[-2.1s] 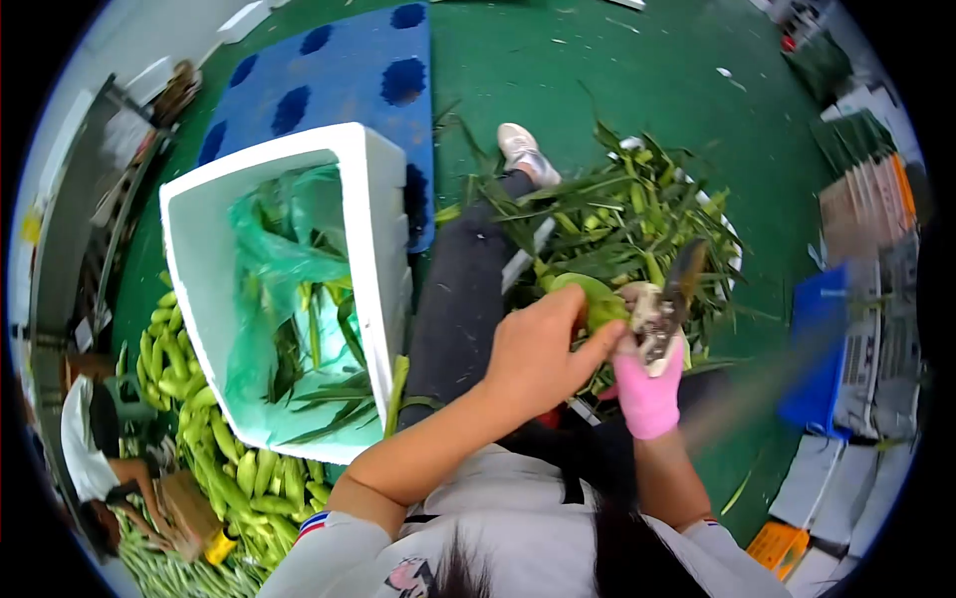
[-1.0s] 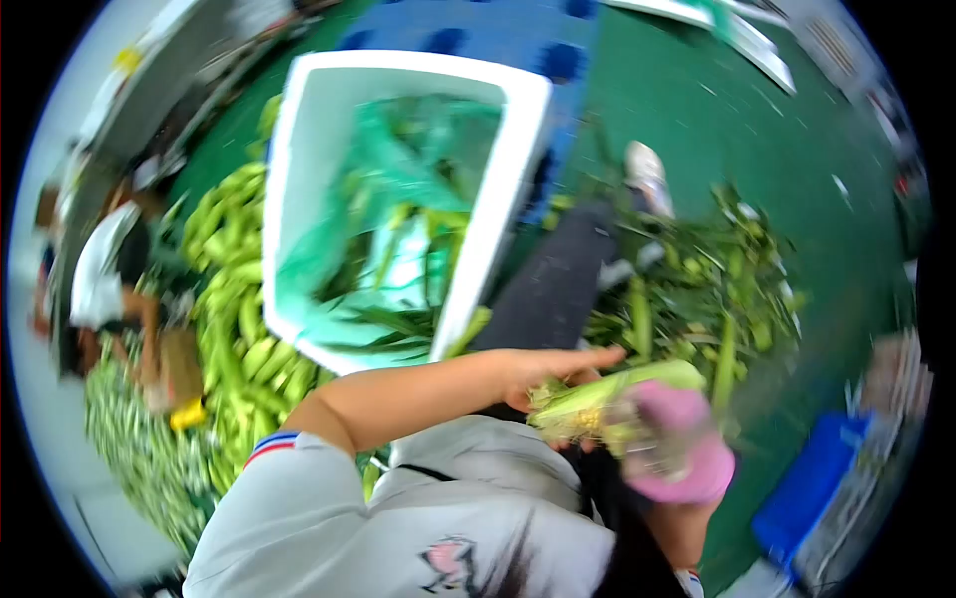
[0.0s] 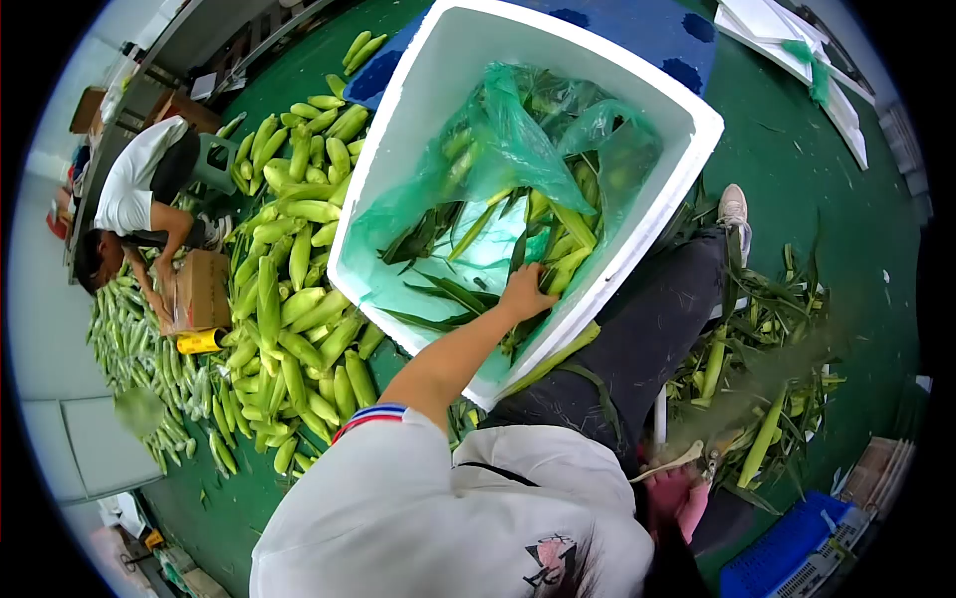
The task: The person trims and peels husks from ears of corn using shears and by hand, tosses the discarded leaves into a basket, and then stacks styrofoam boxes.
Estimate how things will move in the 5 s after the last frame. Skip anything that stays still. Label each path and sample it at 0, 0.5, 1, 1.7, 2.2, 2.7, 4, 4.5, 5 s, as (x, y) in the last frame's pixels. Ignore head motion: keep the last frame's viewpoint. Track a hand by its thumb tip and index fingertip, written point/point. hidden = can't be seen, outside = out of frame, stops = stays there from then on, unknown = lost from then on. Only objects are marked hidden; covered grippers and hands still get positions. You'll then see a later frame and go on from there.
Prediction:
pruning shears: (690, 460) (700, 440) (780, 457) (829, 457) (845, 453) (798, 495) (755, 490) (738, 468) (700, 432)
ear of corn: (556, 275) (898, 359) hidden (854, 509) (857, 507) (848, 499) hidden (884, 474) (286, 266)
left hand: (555, 296)/(542, 268) (555, 192)/(596, 200) (790, 424)/(767, 412) (776, 479)/(814, 412) (749, 440)/(764, 406) (796, 393)/(816, 407) (778, 426)/(740, 458) (673, 365)/(686, 403) (281, 288)/(294, 281)
right hand: (696, 470)/(686, 443) (704, 452)/(708, 413) (763, 471)/(788, 440) (813, 466)/(822, 443) (835, 458)/(841, 460) (791, 502)/(792, 476) (739, 512)/(737, 494) (744, 479)/(733, 456) (722, 431)/(702, 416)

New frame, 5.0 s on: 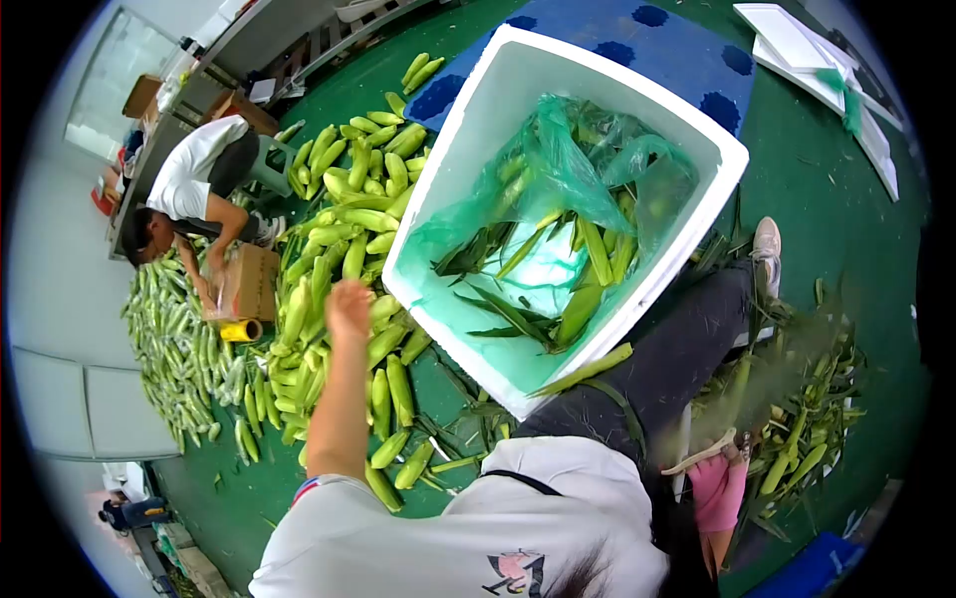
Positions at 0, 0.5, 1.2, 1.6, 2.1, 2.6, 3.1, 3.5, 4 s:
pruning shears: (717, 448) (695, 463) (791, 456) (781, 502) (795, 511) (783, 496) (787, 508) (775, 482) (763, 510)
ear of corn: (578, 314) (574, 299) (863, 489) (845, 519) hidden (867, 495) (861, 463) (863, 502) (854, 515)
left hand: (338, 284)/(350, 280) (578, 313)/(565, 305) (733, 439)/(770, 386) (763, 470)/(753, 449) (795, 448)/(818, 427) (789, 463)/(804, 442) (799, 391)/(791, 391) (767, 465)/(781, 429) (761, 471)/(777, 445)
right hand: (738, 448)/(721, 433) (722, 466)/(706, 452) (761, 476)/(803, 436) (764, 516)/(759, 508) (780, 516)/(812, 508) (766, 499)/(779, 479) (774, 504)/(799, 497) (758, 494)/(787, 459) (740, 537)/(755, 500)

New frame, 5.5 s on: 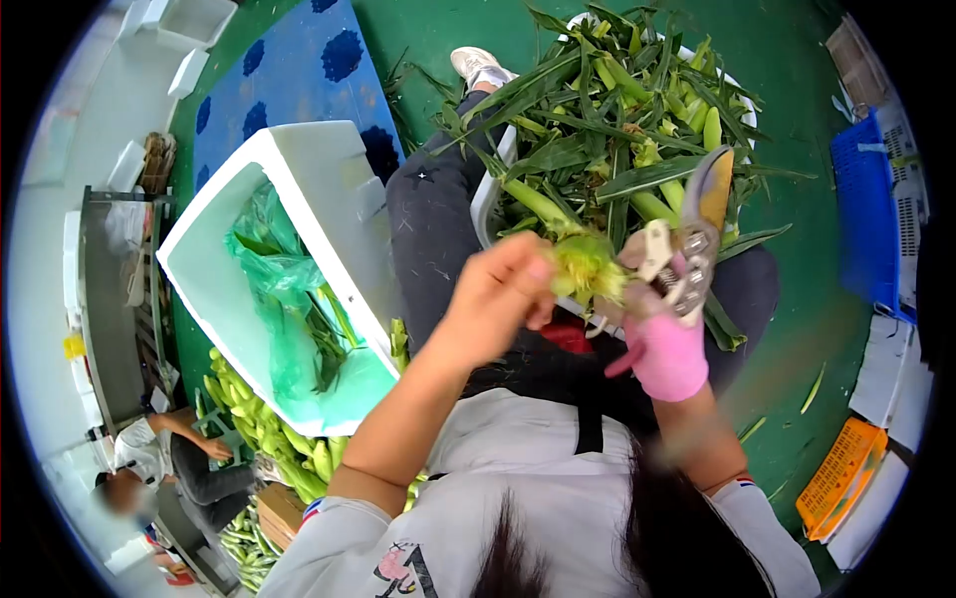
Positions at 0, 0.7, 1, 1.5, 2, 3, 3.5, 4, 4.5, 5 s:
pruning shears: (690, 247) (651, 223) (641, 243) (677, 320) (457, 438) (547, 342) (511, 305) (700, 243) (679, 243) (667, 302)
ear of corn: (586, 272) (543, 247) (552, 256) (610, 240) (443, 389) hidden hidden hidden hidden hidden
ear of corn: hidden hidden hidden hidden hidden (354, 259) (285, 375) (659, 207) (637, 203) (598, 260)
left hand: (550, 259)/(546, 284) (450, 218)/(491, 229) (541, 225)/(522, 193) (479, 189)/(512, 154) (439, 350)/(493, 345) (344, 264)/(350, 272) (310, 412)/(334, 393) (614, 205)/(614, 189) (625, 245)/(612, 180) (578, 289)/(606, 233)
right hand: (628, 286)/(631, 251) (647, 242)/(614, 211) (605, 287)/(588, 247) (699, 268)/(696, 284) (449, 454)/(419, 423) (548, 323)/(542, 308) (510, 325)/(499, 312) (660, 272)/(680, 227) (660, 280)/(681, 218) (664, 357)/(643, 303)

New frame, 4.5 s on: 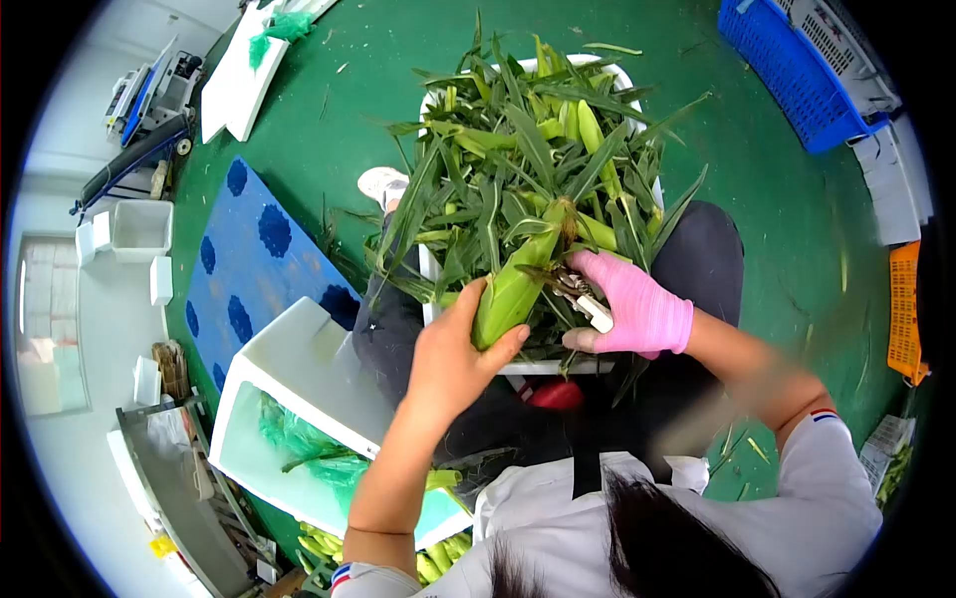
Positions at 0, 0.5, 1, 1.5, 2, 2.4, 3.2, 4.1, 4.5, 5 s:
pruning shears: (577, 293) (578, 363) (560, 363) (526, 396) (558, 249) (532, 321) (580, 338) (581, 326) (545, 317) (419, 514)
ear of corn: (515, 287) (504, 358) (388, 296) (436, 355) (444, 399) (482, 380) (493, 386) (497, 360) (487, 372) (356, 585)
left hand: (521, 332)/(484, 280) (498, 390)/(501, 330) (327, 314)/(355, 271) (376, 328)/(422, 319) (409, 379)/(475, 344) (493, 366)/(465, 337) (551, 427)/(572, 341) (443, 338)/(432, 306) (409, 364)/(457, 338) (361, 585)/(371, 575)
right hand: (572, 340)/(569, 266) (587, 420)/(562, 371) (544, 421)/(539, 369) (536, 448)/(523, 421) (595, 221)/(553, 231) (509, 387)/(506, 363) (544, 408)/(540, 418) (578, 360)/(554, 333) (540, 377)/(508, 360) (441, 514)/(413, 499)

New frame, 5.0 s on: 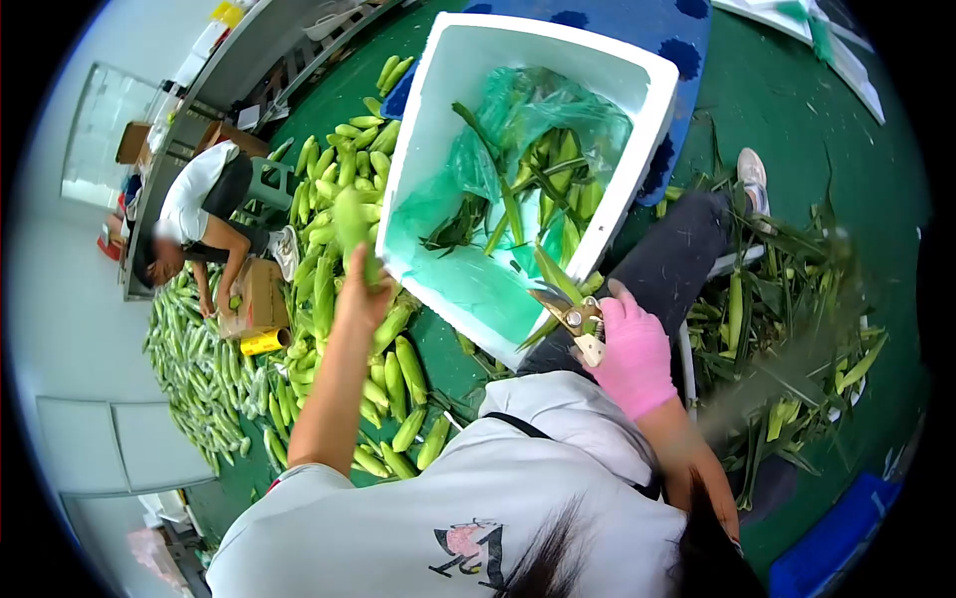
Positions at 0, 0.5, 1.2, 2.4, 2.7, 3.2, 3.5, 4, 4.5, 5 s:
pruning shears: (577, 320) (766, 379) (742, 374) (778, 408) (778, 407) (753, 421) (771, 381) (770, 430) (788, 393) (692, 377)
ear of corn: (547, 179) (547, 179) (557, 243) (784, 355) (778, 354) (799, 290) (782, 306) (750, 329) (664, 278) hidden
left hand: (362, 245)/(376, 251) (486, 227)/(491, 224) (523, 240)/(600, 236) (750, 368)/(789, 322) (751, 357)/(790, 328) (822, 261)/(808, 253) (795, 279)/(786, 275) (758, 254)/(787, 291) (666, 252)/(694, 281) (375, 247)/(381, 242)
right hand: (584, 345)/(606, 313) (747, 362)/(758, 349) (746, 373)/(746, 358) (765, 416)/(783, 399) (765, 417)/(780, 404) (733, 429)/(742, 409) (761, 376)/(771, 370) (765, 478)/(740, 456) (815, 400)/(804, 378) (718, 375)/(703, 360)

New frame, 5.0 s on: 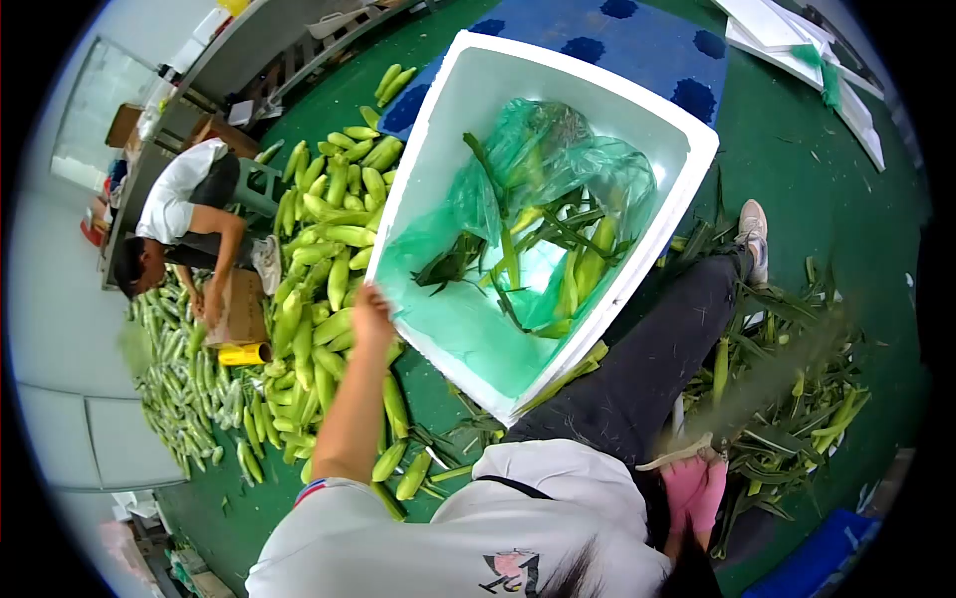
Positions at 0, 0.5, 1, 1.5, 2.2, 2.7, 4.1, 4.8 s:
pruning shears: (687, 451) (689, 451) (723, 450) (776, 490) (765, 503) (768, 464) (817, 506) (668, 496)
ear of corn: (593, 262) (573, 284) (732, 372) (805, 471) (841, 416) (803, 402) (802, 469) (725, 441)
left hand: (365, 285)/(372, 279) (592, 274)/(573, 264) (704, 376)/(691, 351) (749, 466)/(772, 431) (836, 370)/(836, 362) (783, 358)/(778, 363) (796, 404)/(782, 437) (684, 399)/(667, 421)
right hand: (712, 451)/(699, 435) (722, 452)/(705, 434) (694, 478)/(724, 422) (756, 512)/(754, 500) (745, 514)/(757, 486) (750, 467)/(753, 458) (803, 505)/(806, 490) (653, 515)/(671, 474)

